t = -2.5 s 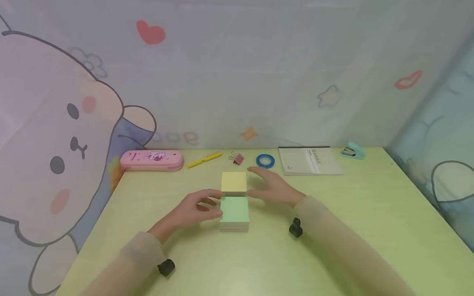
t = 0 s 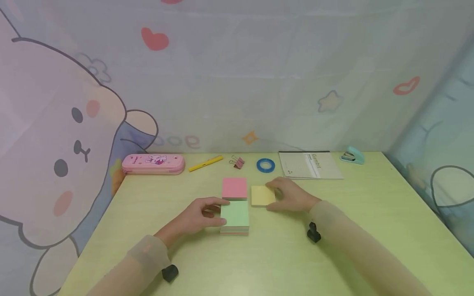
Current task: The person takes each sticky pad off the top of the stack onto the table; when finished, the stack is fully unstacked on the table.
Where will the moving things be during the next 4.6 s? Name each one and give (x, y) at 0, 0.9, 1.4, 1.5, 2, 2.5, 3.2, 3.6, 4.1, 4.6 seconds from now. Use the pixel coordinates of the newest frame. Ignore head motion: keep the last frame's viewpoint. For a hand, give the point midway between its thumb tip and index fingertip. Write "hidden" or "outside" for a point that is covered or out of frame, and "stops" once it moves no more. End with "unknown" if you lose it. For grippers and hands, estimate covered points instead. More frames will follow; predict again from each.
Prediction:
pink sticky note pad: (235, 187) (235, 187) (235, 188) (234, 188) (235, 188) (251, 182) (293, 194) (289, 195) (285, 195) (284, 194)
right hand: (264, 192) (257, 187) (237, 185) (236, 186) (235, 185) (251, 180) (288, 190) (283, 192) (280, 192) (279, 192)

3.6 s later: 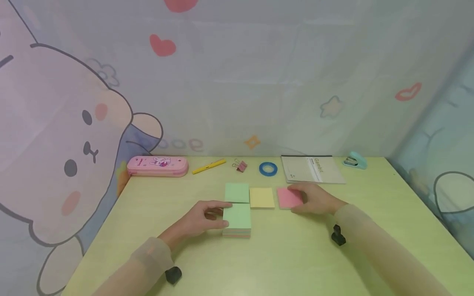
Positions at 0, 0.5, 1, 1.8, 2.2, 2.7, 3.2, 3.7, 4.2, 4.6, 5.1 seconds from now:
green sticky note pad: (237, 192) (237, 192) (237, 192) (237, 192) (237, 192) (238, 190) (275, 187) (311, 189) (314, 197) stops
right hand: (285, 195) (282, 195) (281, 195) (244, 187) (237, 189) (237, 187) (272, 186) (305, 188) (307, 194) (303, 194) (302, 194)

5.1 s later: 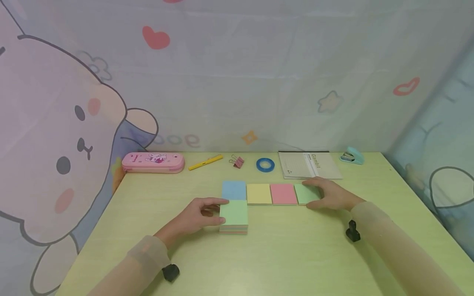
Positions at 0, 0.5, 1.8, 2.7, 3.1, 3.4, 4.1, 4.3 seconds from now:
blue sticky note pad: (234, 190) (234, 190) (234, 191) (292, 181) (327, 185) (337, 190) (333, 194) (332, 194)
right hand: (299, 191) (289, 183) (234, 189) (288, 179) (320, 183) (330, 187) (322, 191) (321, 191)

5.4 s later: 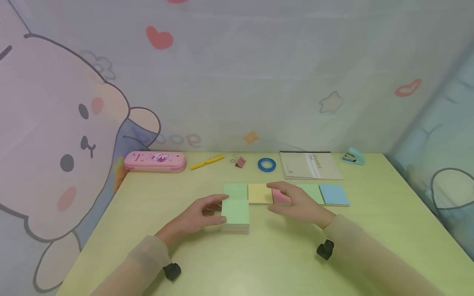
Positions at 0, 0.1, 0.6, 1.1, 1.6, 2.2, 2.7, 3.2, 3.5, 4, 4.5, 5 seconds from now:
green sticky note pad: (236, 211) (236, 211) (236, 211) (236, 211) (258, 205) (277, 224) (266, 222) stops
right hand: (265, 193) (259, 195) (235, 209) (235, 208) (255, 203) (272, 220) (261, 218) (259, 217) (259, 217) (245, 206) (233, 209) (236, 209)

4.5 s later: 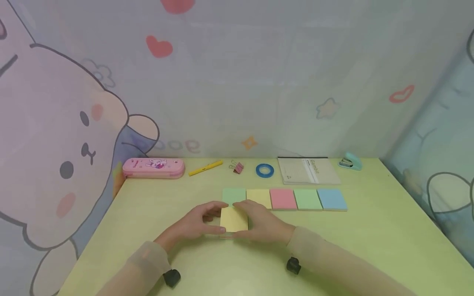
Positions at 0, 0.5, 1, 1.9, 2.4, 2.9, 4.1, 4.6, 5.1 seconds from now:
yellow sticky note pad: (234, 219) (237, 218) (274, 213) (294, 225) stops
blue sticky note pad: hidden hidden (234, 222) (234, 222) (234, 222) (234, 222) (234, 221) (270, 215) (316, 218)
right hand: (232, 214) (235, 214) (268, 209) (287, 220) (284, 221) (284, 221) (231, 217) (265, 210) (307, 214)

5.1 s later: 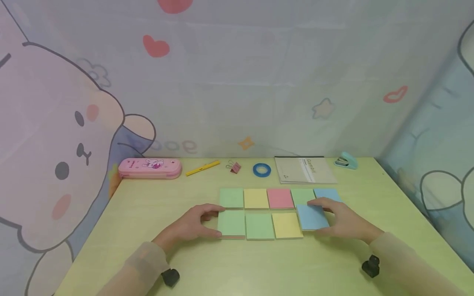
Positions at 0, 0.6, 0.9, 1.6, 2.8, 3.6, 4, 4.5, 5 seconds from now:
blue sticky note pad: (313, 217) (321, 224) (317, 224) stops
green sticky note pad: (232, 223) (232, 223) (232, 223) (232, 223) (231, 222) (234, 220) (272, 213) (330, 210) (347, 222)
right hand: (304, 213) (309, 219) (305, 219) (303, 219) (232, 214) (231, 216) (265, 209) (317, 207) (335, 217)

